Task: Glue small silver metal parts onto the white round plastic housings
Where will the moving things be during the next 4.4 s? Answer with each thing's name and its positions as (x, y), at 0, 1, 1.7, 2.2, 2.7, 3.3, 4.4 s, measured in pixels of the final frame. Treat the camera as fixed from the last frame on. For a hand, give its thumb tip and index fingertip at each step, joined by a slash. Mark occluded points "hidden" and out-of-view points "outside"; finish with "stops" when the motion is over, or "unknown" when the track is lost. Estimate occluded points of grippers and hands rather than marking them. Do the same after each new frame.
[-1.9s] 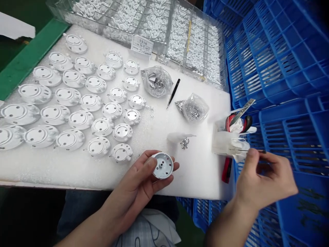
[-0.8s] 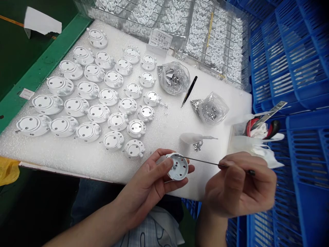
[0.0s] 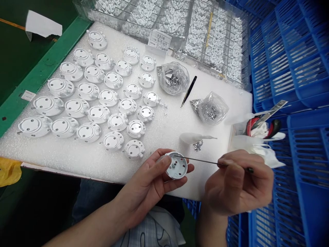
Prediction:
white round plastic housing: (176, 165) (175, 163) (175, 163) (184, 179) (181, 176) (180, 174) hidden
thin metal applicator rod: (213, 163) (247, 172) (290, 167) (271, 157) (271, 157) (271, 157) hidden
left hand: (177, 154)/(174, 156) (173, 151)/(174, 155) (174, 152)/(174, 154) (187, 187)/(190, 173) (181, 184)/(186, 169) (182, 181)/(180, 173) unknown
right hand: (230, 163)/(228, 168) (274, 175)/(263, 182) (301, 172)/(316, 175) (189, 177)/(191, 171) (187, 174)/(189, 171) (187, 174)/(189, 171) unknown

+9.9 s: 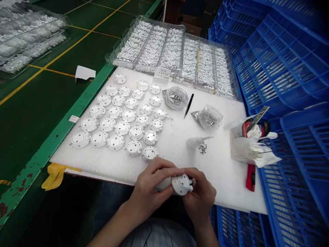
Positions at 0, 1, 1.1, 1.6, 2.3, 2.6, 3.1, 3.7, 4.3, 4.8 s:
white round plastic housing: (181, 184) (167, 176) (168, 176) (169, 176) (175, 177) stops
translucent glue bottle with nozzle: (195, 143) (195, 143) (195, 143) (195, 143) (232, 139) (223, 156) (218, 168) (215, 168) stops
left hand: (177, 181)/(185, 173) (165, 173)/(169, 176) (165, 172)/(171, 176) (170, 172)/(170, 174) (173, 173)/(178, 175) stops
right hand: (182, 178)/(181, 176) (176, 173)/(172, 172) (176, 173)/(172, 172) (185, 174)/(183, 172) (237, 141)/(227, 147) (228, 146)/(223, 161) (214, 159)/(218, 177) (211, 159)/(217, 178) stops

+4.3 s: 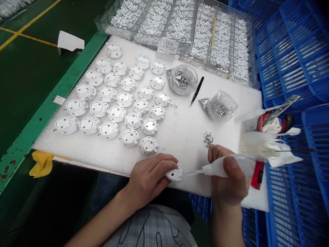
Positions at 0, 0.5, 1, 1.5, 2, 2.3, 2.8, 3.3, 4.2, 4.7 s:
white round plastic housing: (174, 174) (174, 173) (174, 173) (174, 173) (171, 178) (166, 180) (165, 181) (166, 179) (166, 181) (166, 176)
translucent glue bottle with nozzle: (226, 167) (225, 166) (226, 166) (236, 159) (205, 140) (201, 133) (201, 114) (197, 113) stops
left hand: (173, 169)/(178, 170) (173, 169)/(178, 170) (173, 170)/(178, 171) (172, 170)/(178, 171) (169, 175)/(176, 174) (162, 176)/(169, 177) (161, 178)/(168, 178) (163, 175)/(171, 177) (162, 174)/(170, 177) (162, 171)/(177, 167)
right hand: (223, 156)/(225, 176) (223, 156)/(224, 177) (223, 156)/(225, 177) (246, 153)/(227, 169) (194, 144)/(196, 138) (190, 136)/(195, 132) (193, 112)/(196, 112) (206, 118)/(210, 114) (177, 120)/(175, 122) (182, 160)/(179, 161)

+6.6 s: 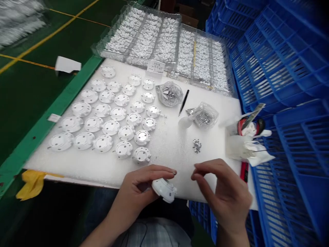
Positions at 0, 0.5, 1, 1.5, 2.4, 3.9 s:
white round plastic housing: (164, 189) (161, 188) (161, 183) (162, 184) (160, 183) (171, 192)
thin metal applicator rod: (260, 150) (263, 151) (239, 172) (206, 169) (305, 171) (260, 157)
small silver metal part: (174, 172) (174, 173) (173, 170) (174, 170) (173, 170) (183, 176)
left hand: (167, 187)/(176, 179) (168, 181)/(171, 175) (171, 176)/(175, 173) (171, 176)/(176, 173) (172, 177)/(173, 173) (176, 187)/(181, 181)
right hand: (198, 173)/(198, 170) (265, 147)/(263, 153) (271, 169)/(256, 178) (233, 159)/(222, 169) outside (185, 176)/(184, 179)

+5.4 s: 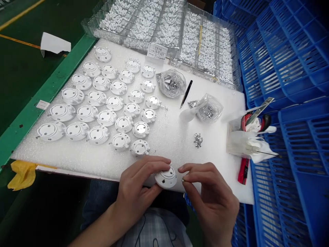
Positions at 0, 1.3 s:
small silver metal part: (183, 180) (172, 175)
right hand: (184, 181)/(184, 182) (175, 178)/(173, 179)

